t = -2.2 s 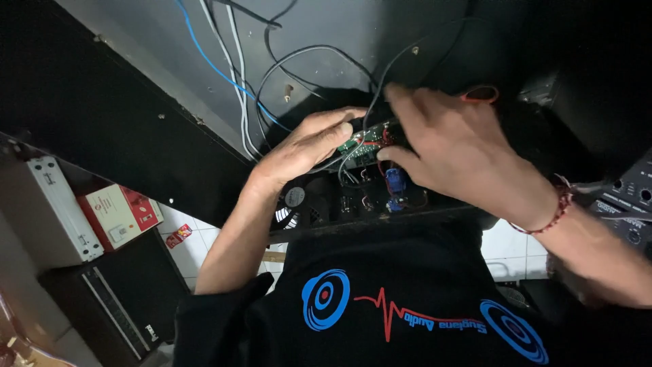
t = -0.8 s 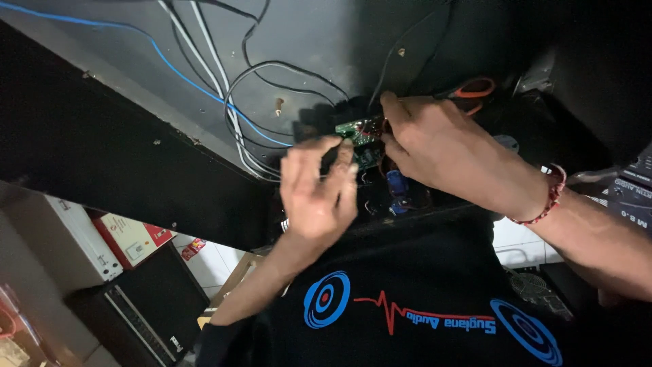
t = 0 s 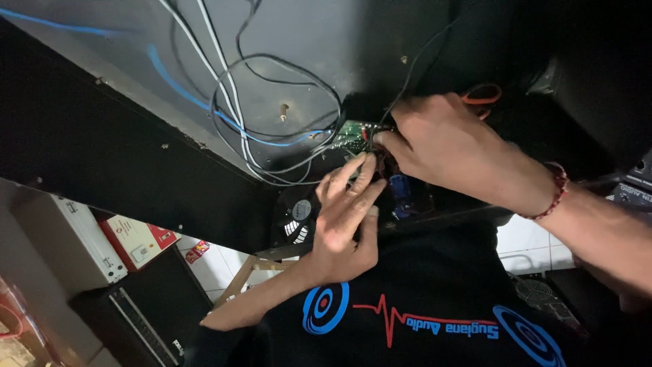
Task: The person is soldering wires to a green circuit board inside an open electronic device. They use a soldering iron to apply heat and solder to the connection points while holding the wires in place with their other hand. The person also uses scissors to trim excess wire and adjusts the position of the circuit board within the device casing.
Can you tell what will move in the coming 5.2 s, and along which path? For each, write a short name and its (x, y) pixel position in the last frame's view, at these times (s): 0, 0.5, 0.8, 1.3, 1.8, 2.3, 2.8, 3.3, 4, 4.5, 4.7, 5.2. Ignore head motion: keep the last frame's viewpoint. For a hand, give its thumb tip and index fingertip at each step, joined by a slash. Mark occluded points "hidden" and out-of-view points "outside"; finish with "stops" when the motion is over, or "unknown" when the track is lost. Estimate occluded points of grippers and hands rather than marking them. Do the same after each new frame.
green circuit board: (357, 137) (363, 136) (359, 144) (356, 150) (354, 143) (350, 133) (351, 147) (347, 157) (350, 157) (356, 159) (356, 161) (364, 165)
left hand: (371, 206)/(385, 184) (350, 181)/(364, 171) (335, 164)/(324, 141) (354, 155)/(339, 102) (347, 151)/(339, 123) (338, 145)/(332, 125) (342, 153)/(339, 131) (343, 162)/(332, 133) (340, 157)/(329, 133) (346, 156)/(341, 135) (350, 158)/(337, 133) (350, 155)/(344, 136)
right hand: (382, 130)/(401, 134) (388, 134)/(413, 143) (380, 137)/(415, 151) (390, 138)/(408, 139) (427, 152)/(432, 167) (419, 135)/(415, 143) (422, 151)/(409, 152) (421, 149)/(420, 154) (472, 195)/(428, 194) (473, 207)/(431, 205) (496, 218)/(439, 215) (532, 184)/(472, 166)

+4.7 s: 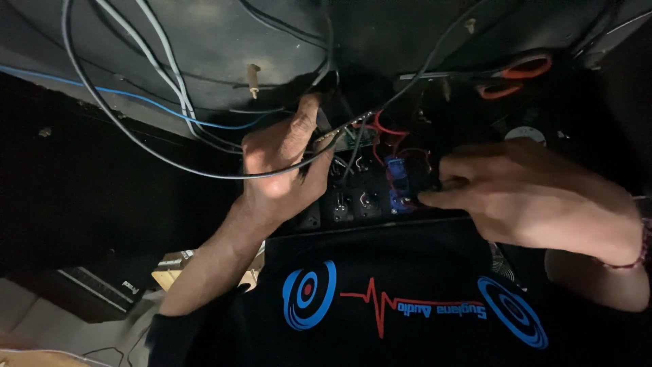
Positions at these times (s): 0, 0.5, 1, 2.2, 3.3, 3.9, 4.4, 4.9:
green circuit board: (343, 126) (352, 130) (352, 130) (357, 125) (313, 90) stops
black metal amplifier chassis: (318, 77) (318, 77) (318, 77) (318, 77) (309, 69) (350, 33) (347, 8) (329, 19)
left hand: (332, 130)/(319, 97) (333, 124)/(328, 100) (333, 124)/(328, 101) (342, 124)/(332, 100) (342, 218)/(332, 214) (335, 217)/(318, 206) (286, 167)/(273, 170) (246, 161)/(238, 155)
right hand: (481, 195)/(423, 194) (518, 158)/(459, 140) (479, 176)/(430, 154) (484, 174)/(463, 151) (429, 152)/(497, 174) (432, 87)/(537, 134) outside/(510, 53) outside/(446, 4)

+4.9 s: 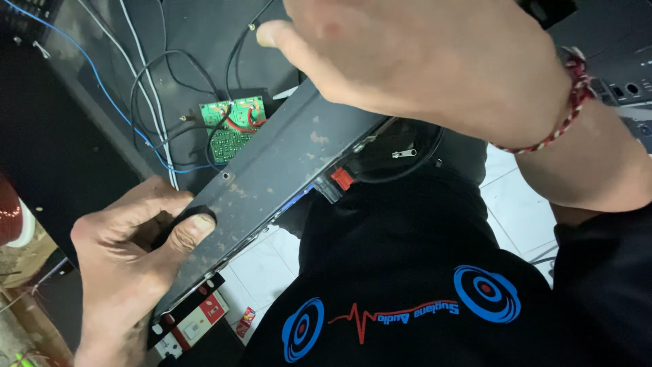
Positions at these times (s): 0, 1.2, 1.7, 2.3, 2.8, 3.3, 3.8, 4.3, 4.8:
green circuit board: (233, 128) (233, 128) (233, 128) (233, 128) (233, 128) (233, 128) (233, 128) (233, 128) (281, 177)
black metal amplifier chassis: (229, 92) (236, 98) (230, 100) (234, 106) (233, 102) (235, 117) (223, 119) (254, 114) (256, 144)
left hand: (207, 217)/(199, 213) (215, 223)/(211, 221) (265, 242)/(252, 230) (269, 247)/(252, 236) (241, 256)/(229, 248) (272, 254)/(255, 252) (294, 244)/(286, 245) (324, 241)/(307, 253) (254, 228)/(254, 221)
right hand: (311, 2)/(352, 32) (266, 28)/(366, 61) (335, 95)/(420, 121) (349, 102)/(405, 103) (382, 232)/(380, 226) (364, 240)/(384, 226) (370, 212)/(383, 215) (399, 177)/(398, 167) (340, 176)/(332, 167)

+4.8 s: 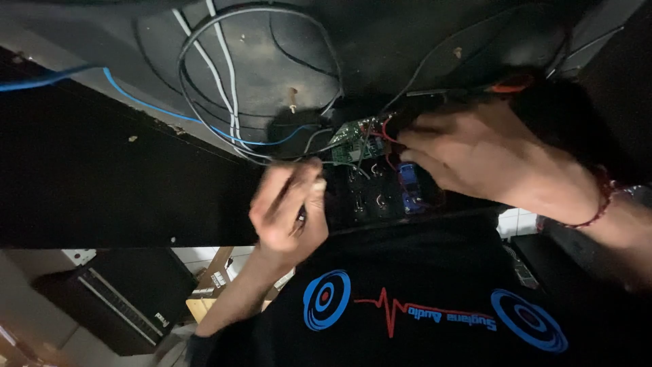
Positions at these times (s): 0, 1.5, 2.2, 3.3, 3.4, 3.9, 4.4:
green circuit board: (359, 133) (373, 175) (374, 175) (366, 139) (363, 143) (369, 148) (379, 154)
left hand: (318, 181)/(321, 174) (364, 208)/(368, 210) (356, 201)/(362, 198) (344, 136)/(348, 127) (343, 135)/(347, 127) (346, 133)/(351, 124) (354, 148)/(357, 140)
right hand: (410, 152)/(402, 142) (429, 185)/(434, 193) (432, 178)/(430, 187) (395, 176)/(350, 168) (380, 195)/(366, 172) (425, 135)/(401, 140) (621, 79)/(602, 111)

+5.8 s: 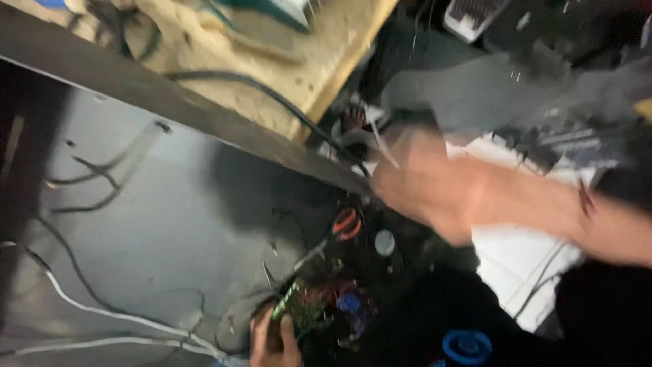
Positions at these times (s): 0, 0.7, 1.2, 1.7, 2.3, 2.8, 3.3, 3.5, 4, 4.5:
green circuit board: (300, 306) (310, 292) (291, 296) (287, 300) (283, 308) (292, 301) (278, 316) stops
orange-handled soldering iron: hidden hidden hidden (376, 298) (287, 263) (282, 271) (321, 274) (325, 275) (326, 273) (318, 278)
left hand: (285, 313)/(275, 305) (294, 289)/(281, 278) (288, 308)/(270, 295) (281, 311)/(262, 303) (276, 316)/(260, 304) (283, 310)/(268, 299) (270, 321)/(257, 302) stops

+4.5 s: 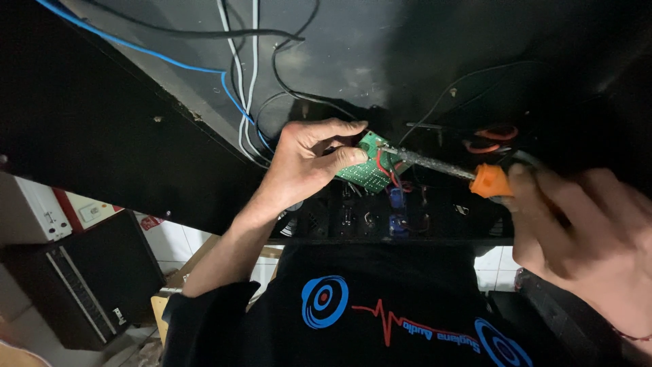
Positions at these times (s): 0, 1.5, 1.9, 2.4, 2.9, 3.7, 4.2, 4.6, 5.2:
green circuit board: (373, 163) (372, 162) (373, 161) (372, 153) (370, 147) (363, 138) stops
orange-handled soldering iron: (487, 180) (481, 179) (482, 179) (480, 173) (482, 170) (467, 163) (464, 160) stops
left hand: (367, 159)/(367, 125) (366, 156)/(368, 123) (366, 155)/(369, 123) (367, 149)/(367, 117) (361, 143)/(340, 137) (371, 172)/(370, 159) (376, 160)/(369, 158) (371, 155)/(356, 154) (374, 155)/(359, 159)
right hand: (506, 195)/(519, 176) (521, 187)/(505, 194) (527, 189)/(510, 188) (513, 176)/(503, 184) (525, 181)/(503, 181) (512, 178)/(490, 177) (499, 165)/(489, 167) (502, 169)/(487, 169) (510, 175)/(492, 168)

